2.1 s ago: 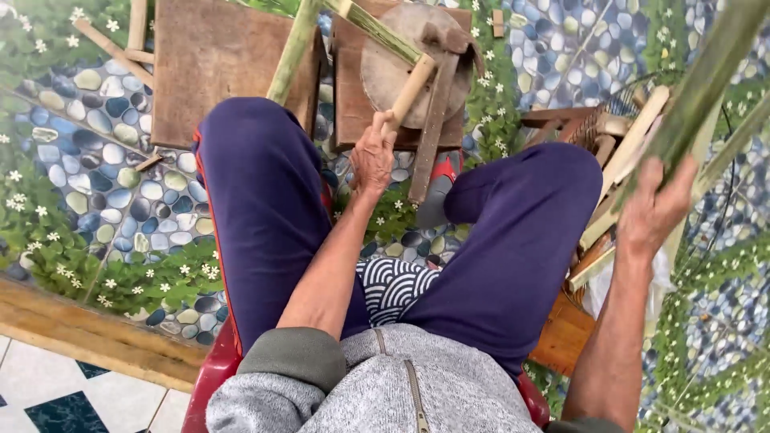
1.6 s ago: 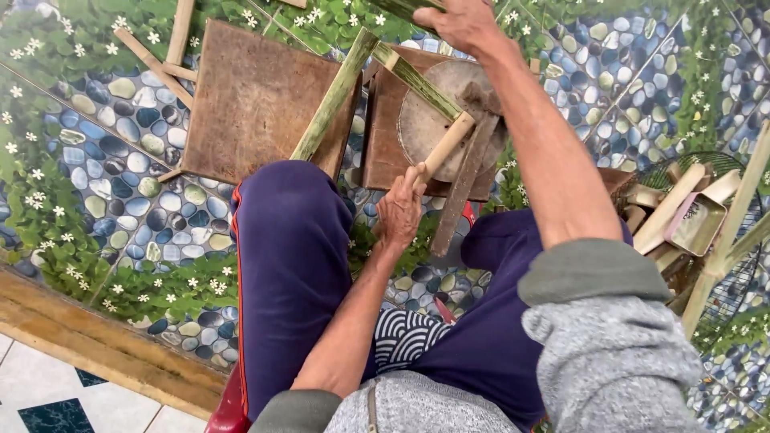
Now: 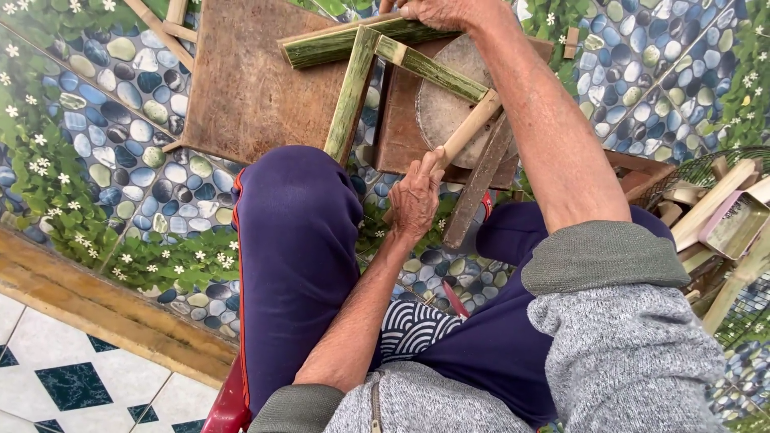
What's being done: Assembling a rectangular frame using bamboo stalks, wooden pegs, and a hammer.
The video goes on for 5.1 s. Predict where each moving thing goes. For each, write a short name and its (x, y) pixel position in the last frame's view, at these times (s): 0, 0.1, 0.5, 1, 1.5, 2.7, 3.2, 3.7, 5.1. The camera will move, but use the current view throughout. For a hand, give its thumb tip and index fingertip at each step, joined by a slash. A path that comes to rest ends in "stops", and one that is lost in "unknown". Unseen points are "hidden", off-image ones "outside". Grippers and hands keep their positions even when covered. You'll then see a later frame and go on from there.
U-shaped bamboo frame: (432, 70) (431, 68) (433, 68) (431, 67) (410, 62) (436, 73) (433, 76) (435, 78) (430, 71)
bunch of green split bamboo pieces: hidden (375, 32) (378, 33) (379, 40) (379, 61) stops
claw hammer: (490, 159) (490, 159) (490, 159) (490, 159) (490, 159) (490, 159) (490, 159) (502, 152) (525, 171)
left hand: (442, 170)/(444, 152) (443, 168)/(441, 150) (443, 168)/(440, 149) (443, 168)/(440, 149) (438, 171)/(433, 152) (444, 172)/(448, 155) (444, 177)/(446, 160) (455, 185)/(455, 164) (454, 180)/(456, 159)

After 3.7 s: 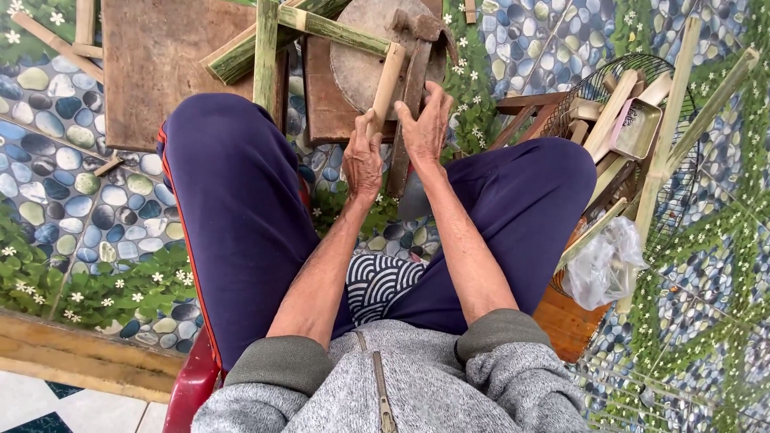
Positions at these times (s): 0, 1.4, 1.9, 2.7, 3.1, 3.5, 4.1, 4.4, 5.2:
U-shaped bamboo frame: (333, 31) (330, 28) (328, 28) (328, 23) (329, 22) (330, 20) (332, 22) (332, 21) (333, 14)
claw hammer: (413, 91) (428, 94) (425, 93) (421, 93) (416, 93) (427, 82) (431, 90) (426, 94) (420, 92)
right hand: (401, 105)/(427, 85) (413, 117)/(426, 109) (418, 121)/(434, 105) (411, 114)/(431, 96) (406, 117)/(427, 97) (412, 110)/(431, 90) (414, 113)/(429, 99) stops

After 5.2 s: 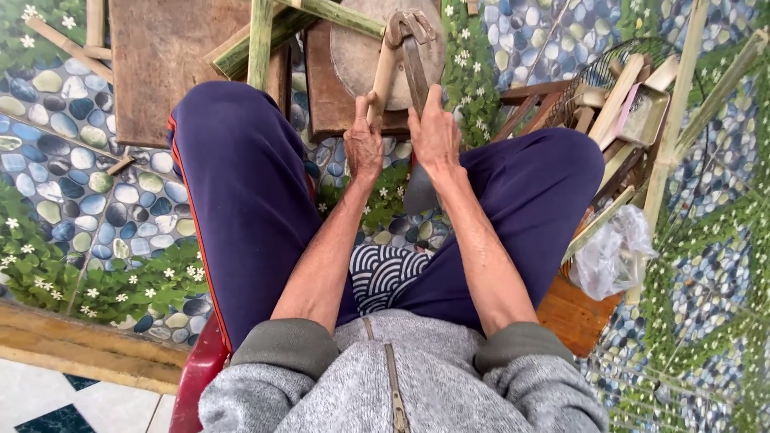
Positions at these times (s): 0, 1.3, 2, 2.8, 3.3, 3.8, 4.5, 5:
U-shaped bamboo frame: (332, 13) (330, 13) (333, 14) outside outside outside outside outside
claw hammer: (417, 87) (617, 202) (571, 218) stops
left hand: (378, 121)/(376, 99) (376, 126)/(359, 95) (302, 68)/(275, 46) (299, 69)/(274, 57) outside outside outside outside
right hand: (410, 111)/(425, 93) (587, 214)/(607, 201) (493, 134)/(493, 115) (391, 141)/(398, 126) (521, 1)/outside (510, 17)/(511, 8) (500, 8)/(512, 3) (509, 8)/outside

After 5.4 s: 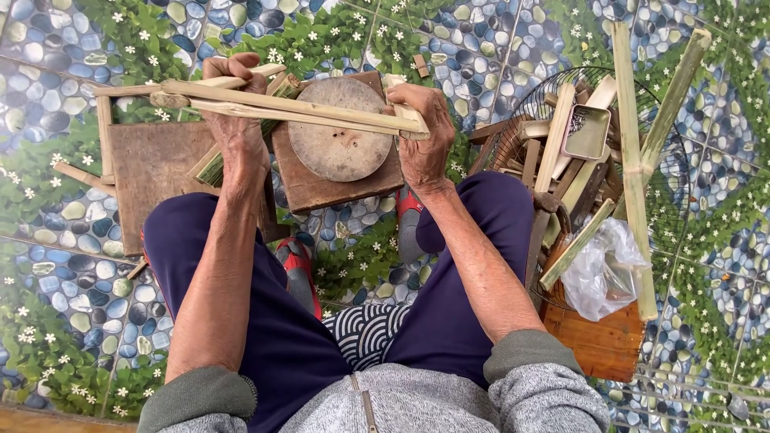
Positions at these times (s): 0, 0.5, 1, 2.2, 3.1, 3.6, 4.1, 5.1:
U-shaped bamboo frame: (292, 108) (300, 91) (296, 75) (309, 47) (323, 28) (330, 19) (343, 5) (346, 8)
left hand: (260, 78)/(243, 78) (267, 86)/(259, 74) (273, 90)/(262, 87) (279, 88)/(267, 84) (284, 90)/(271, 86) (290, 89)/(278, 84) (297, 91)/(284, 85) (296, 87)/(286, 85)
right hand: (388, 102)/(393, 97) (397, 109)/(398, 95) (392, 103)/(406, 100) (399, 97)/(406, 91) (408, 94)/(413, 85) (406, 88)/(414, 79) (415, 81)/(421, 79) (422, 82)/(424, 80)

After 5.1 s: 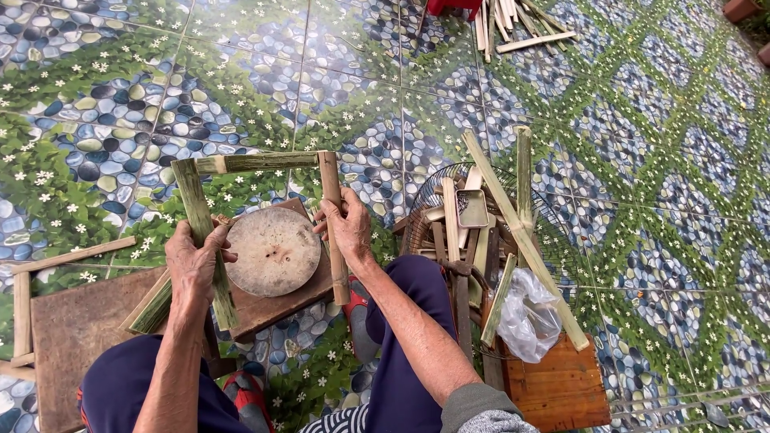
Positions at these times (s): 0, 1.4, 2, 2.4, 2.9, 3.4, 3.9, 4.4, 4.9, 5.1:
left hand: (222, 223)/(213, 223) (208, 222)/(210, 225) (210, 220)/(209, 224) (208, 219)/(208, 222) (209, 215)/(207, 215) (209, 213)/(206, 212) (215, 224)/(213, 225) stops

